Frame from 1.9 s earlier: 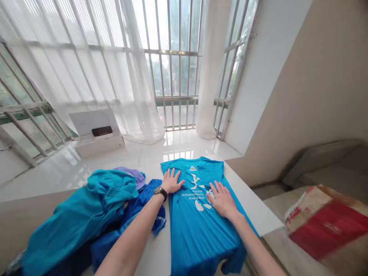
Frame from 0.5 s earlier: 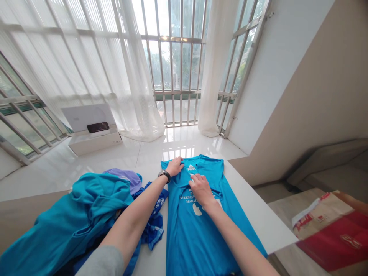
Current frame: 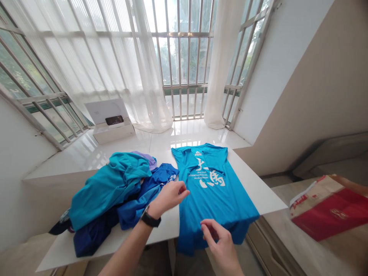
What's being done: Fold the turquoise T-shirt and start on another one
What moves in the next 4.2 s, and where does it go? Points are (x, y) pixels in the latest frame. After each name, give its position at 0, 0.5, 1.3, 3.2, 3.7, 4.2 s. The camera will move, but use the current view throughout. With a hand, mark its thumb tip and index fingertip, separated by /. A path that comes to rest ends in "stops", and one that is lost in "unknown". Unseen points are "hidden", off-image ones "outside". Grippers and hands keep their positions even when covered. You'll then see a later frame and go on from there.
turquoise marathon T-shirt: (212, 190) (212, 194) (212, 201) (210, 189) (209, 186) (207, 183)
left hand: (188, 192)/(185, 194) (183, 253)/(183, 241) outside/(191, 271) unknown
right hand: (202, 224)/(200, 226) (193, 246)/(192, 238) (195, 262)/(193, 259) (193, 169)/(194, 159) (202, 168)/(198, 162) (201, 167)/(198, 167)

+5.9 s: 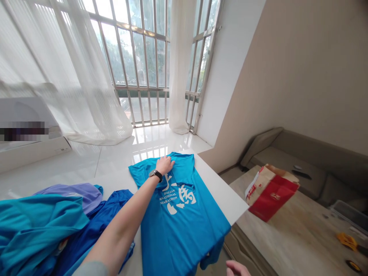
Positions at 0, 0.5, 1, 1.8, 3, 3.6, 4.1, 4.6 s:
turquoise marathon T-shirt: (175, 207) (177, 210) (177, 210) (182, 214) (185, 210) (185, 220) (184, 217) (183, 214)
left hand: (174, 161)/(171, 161) (179, 167)/(178, 161) outside/(211, 263) outside/(224, 263) outside outside unknown

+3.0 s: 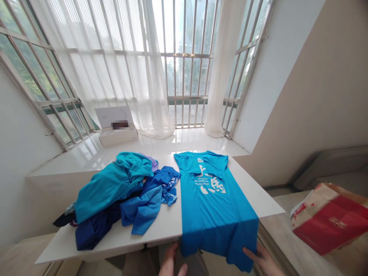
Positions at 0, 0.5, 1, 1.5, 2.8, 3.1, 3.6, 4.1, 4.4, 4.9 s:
turquoise marathon T-shirt: (213, 198) (213, 203) (212, 199) (212, 195) (212, 196) (213, 196) (213, 192) (212, 190) (212, 195) (210, 197)
left hand: (186, 263)/(181, 245) outside/(199, 250) unknown

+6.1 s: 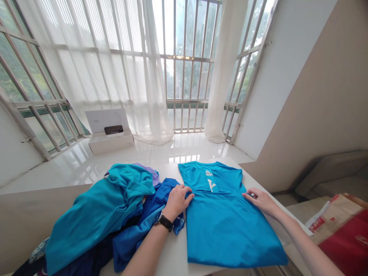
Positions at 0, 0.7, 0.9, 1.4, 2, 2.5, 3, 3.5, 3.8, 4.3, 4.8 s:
left hand: (193, 195)/(192, 193) (190, 193)/(190, 195) (189, 194)/(190, 195) (187, 190)/(191, 190) (215, 224)/(209, 201) (194, 174)/(195, 172) (183, 167)/(184, 168) (184, 165)/(182, 165) (182, 168)/(178, 168) (182, 169)/(178, 169) (191, 166)/(190, 166)
right hand: (242, 193)/(246, 198) (245, 192)/(252, 202) (245, 194)/(255, 201) (244, 189)/(245, 190) (229, 211)/(228, 194) (208, 169)/(205, 170) (205, 168)/(204, 170) (203, 170)/(203, 172) (199, 177)/(202, 178) stops

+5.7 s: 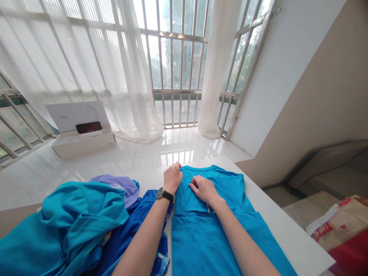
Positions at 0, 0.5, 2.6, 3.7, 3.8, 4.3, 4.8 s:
turquoise marathon T-shirt: (214, 219) (214, 219) (238, 272) (216, 213) (215, 213) (214, 209) (213, 213)
left hand: (178, 172)/(181, 168) (184, 174)/(186, 172) outside (189, 193)/(188, 184) (202, 212)/(198, 198) (199, 205)/(197, 194) (199, 204)/(195, 189)
right hand: (190, 184)/(193, 186) (190, 184)/(193, 186) outside (229, 190)/(226, 187) (228, 193)/(224, 192) (232, 202)/(230, 201) (234, 214)/(240, 224)

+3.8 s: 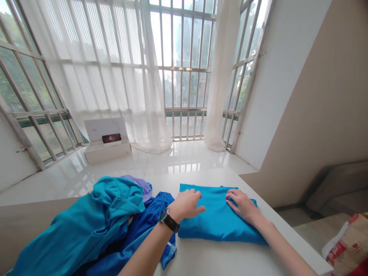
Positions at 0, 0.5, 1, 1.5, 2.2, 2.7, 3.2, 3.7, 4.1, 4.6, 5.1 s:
turquoise marathon T-shirt: (216, 214) (216, 211) (216, 215) (211, 216) (199, 205) (197, 209) (198, 208) (196, 209) (195, 205) stops
left hand: (204, 209)/(201, 198) (202, 205)/(201, 197) (203, 205)/(200, 193) (209, 202)/(202, 188) (202, 217)/(198, 200) (203, 226)/(203, 222) (212, 247)/(205, 228) (202, 221)/(201, 230) (201, 213)/(195, 227) (204, 235)/(207, 233) (202, 244)/(202, 238)
right hand: (228, 198)/(226, 197) (233, 206)/(232, 206) (234, 216)/(239, 226) (211, 212)/(211, 199) (208, 214)/(205, 205) (229, 244)/(222, 231) (229, 228)/(226, 228) (213, 266)/(208, 249) (211, 235)/(208, 236) (219, 226)/(222, 211) (228, 240)/(221, 237)

